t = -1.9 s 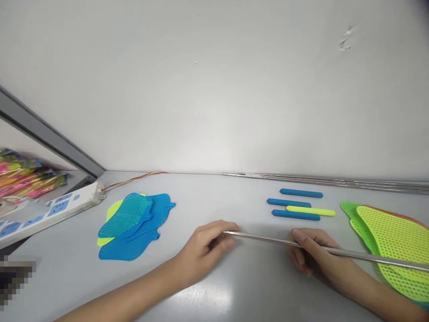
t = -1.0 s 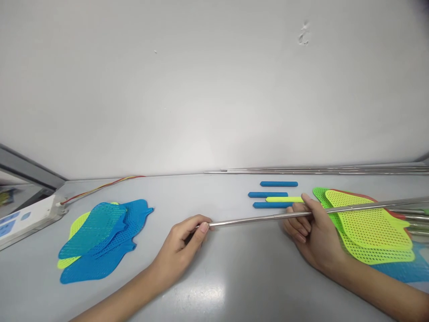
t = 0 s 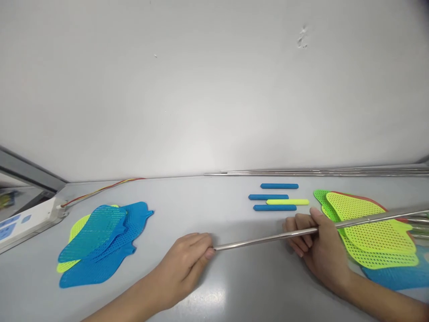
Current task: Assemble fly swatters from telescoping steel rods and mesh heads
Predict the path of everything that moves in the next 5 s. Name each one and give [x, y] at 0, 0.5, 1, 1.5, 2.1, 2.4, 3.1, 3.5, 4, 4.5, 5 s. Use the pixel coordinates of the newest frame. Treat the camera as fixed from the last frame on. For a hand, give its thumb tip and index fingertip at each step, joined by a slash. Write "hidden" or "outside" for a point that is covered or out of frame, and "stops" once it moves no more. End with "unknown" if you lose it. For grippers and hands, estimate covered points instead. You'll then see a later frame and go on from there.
telescoping steel rod: [315, 230] [314, 230] [315, 237] [316, 245] [315, 231] [315, 227] [313, 227] [313, 228] [310, 239] stops
left hand: [211, 250]/[205, 266] [207, 240]/[195, 258] [208, 241]/[194, 260] [210, 241]/[195, 259] [212, 241]/[200, 259] [213, 241]/[200, 260] [214, 244]/[203, 260] [216, 244]/[203, 260] [215, 244]/[203, 261] [215, 245]/[206, 262] [217, 247]/[207, 263]
right hand: [306, 208]/[315, 242] [295, 212]/[298, 249] [296, 220]/[292, 261] [291, 229]/[288, 267] [289, 213]/[284, 254] [289, 212]/[286, 251] [289, 213]/[288, 253] [284, 213]/[285, 251] [275, 232]/[278, 264] [273, 233]/[276, 264] [279, 232]/[279, 262]

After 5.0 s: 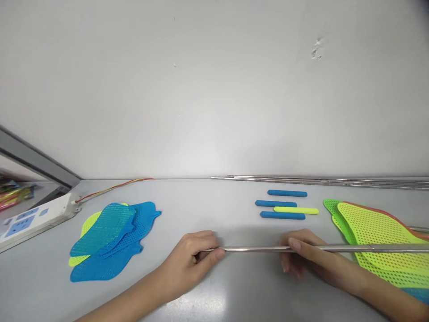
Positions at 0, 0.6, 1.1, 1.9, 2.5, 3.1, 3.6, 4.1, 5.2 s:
telescoping steel rod: [320, 248] [321, 247] [322, 244] [323, 245] [321, 257] [321, 281] [322, 248] [321, 237] [324, 235]
left hand: [222, 251]/[212, 267] [223, 250]/[212, 267] [223, 250]/[212, 267] [224, 254]/[213, 266] [221, 255]/[211, 269] [224, 260]/[213, 274] [226, 255]/[214, 270] stops
right hand: [287, 241]/[286, 271] [288, 247]/[289, 268] [291, 248]/[288, 260] [293, 232]/[291, 271] [282, 242]/[284, 279] [277, 263]/[273, 293] [275, 237]/[285, 276] [278, 229]/[292, 266] [277, 229]/[289, 263]

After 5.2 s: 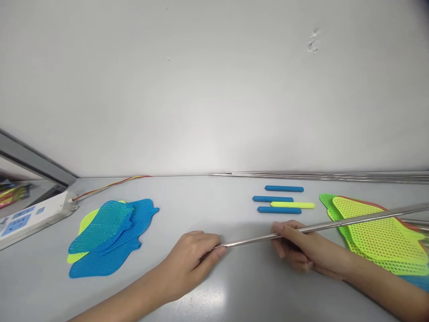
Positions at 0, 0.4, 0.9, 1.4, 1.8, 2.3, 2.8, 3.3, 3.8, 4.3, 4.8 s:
telescoping steel rod: [318, 227] [317, 224] [319, 225] [320, 227] [319, 260] [311, 269] [279, 251] [283, 242] [309, 236] [322, 230] [314, 240]
left hand: [223, 250]/[212, 263] [223, 250]/[212, 263] [221, 250]/[209, 262] [220, 249]/[212, 263] [218, 263]/[211, 274] [225, 273]/[218, 278] [228, 260]/[217, 268] [228, 249]/[222, 257] [225, 243]/[221, 251] [224, 243]/[219, 250] [221, 247]/[210, 261]
right hand: [273, 222]/[284, 255] [274, 221]/[280, 255] [277, 218]/[281, 246] [296, 207]/[298, 237] [291, 236]/[293, 281] [283, 251]/[283, 293] [281, 233]/[283, 271] [279, 229]/[286, 258] [297, 211]/[301, 243] [289, 211]/[294, 240] [288, 223]/[289, 264]

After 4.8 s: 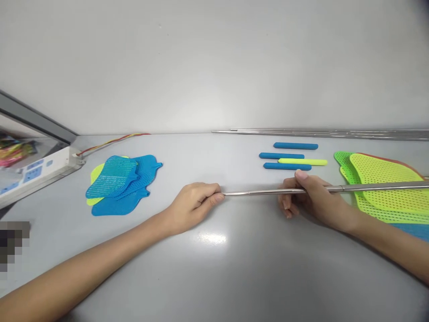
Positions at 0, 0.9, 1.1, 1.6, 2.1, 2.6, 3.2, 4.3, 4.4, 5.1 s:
telescoping steel rod: [322, 189] [322, 188] [322, 187] [318, 188] [320, 186] [321, 179] [322, 180] [318, 189] [318, 193] [319, 186]
left hand: [223, 196]/[213, 207] [228, 200]/[219, 209] [227, 200]/[218, 209] [227, 199]/[218, 210] [227, 199]/[218, 209] [226, 197]/[220, 205] [221, 195]/[213, 207] [225, 200]/[218, 208] [225, 201]/[219, 208] [220, 194]/[220, 192]
right hand: [295, 174]/[289, 210] [292, 173]/[286, 207] [291, 173]/[287, 204] [290, 175]/[287, 206] [303, 173]/[311, 200] [327, 155]/[336, 184] [311, 161]/[306, 196] [284, 182]/[287, 209] [280, 186]/[286, 209] [285, 184]/[290, 199]

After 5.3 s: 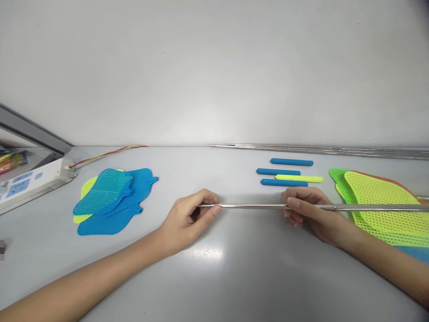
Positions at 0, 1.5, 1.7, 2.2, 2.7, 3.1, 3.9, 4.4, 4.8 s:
telescoping steel rod: [318, 207] [318, 205] [317, 208] [318, 206] [315, 205] [317, 206] [317, 223] [314, 231] [311, 230]
left hand: [217, 210]/[216, 209] [213, 205]/[202, 223] [212, 205]/[201, 223] [216, 209]/[203, 226] [212, 203]/[216, 217] [217, 212]/[210, 225] [215, 216]/[208, 229] [217, 224]/[204, 240] [218, 218]/[205, 240]
right hand: [287, 201]/[291, 216] [292, 191]/[293, 228] [292, 193]/[294, 232] [289, 195]/[292, 232] [287, 193]/[287, 223] [284, 195]/[285, 225] [279, 214]/[278, 243] [277, 227]/[272, 254] [275, 224]/[269, 249]

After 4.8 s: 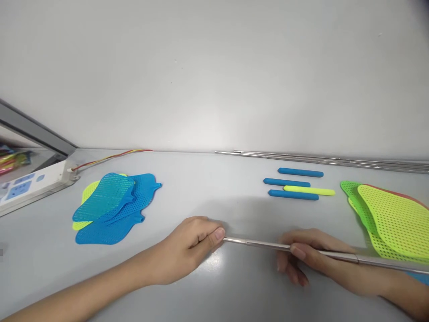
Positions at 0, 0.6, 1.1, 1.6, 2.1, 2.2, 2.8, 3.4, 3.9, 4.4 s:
telescoping steel rod: [331, 255] [331, 257] [330, 249] [332, 240] [338, 260] [339, 264] [332, 246] stops
left hand: [224, 233]/[210, 257] [225, 230]/[204, 251] [226, 227]/[217, 244] [220, 233]/[227, 237] [223, 245]/[227, 249] [225, 248]/[228, 251] [230, 248]/[227, 253] [228, 244]/[219, 257] [226, 243]/[223, 254] [221, 233]/[223, 245]
right hand: [288, 245]/[281, 272] [287, 246]/[282, 273] [288, 234]/[281, 263] [287, 225]/[286, 260] [290, 248]/[290, 283] [288, 252]/[288, 287] [282, 233]/[282, 270] [283, 240]/[286, 266] [283, 237]/[285, 265] [284, 238]/[284, 263]

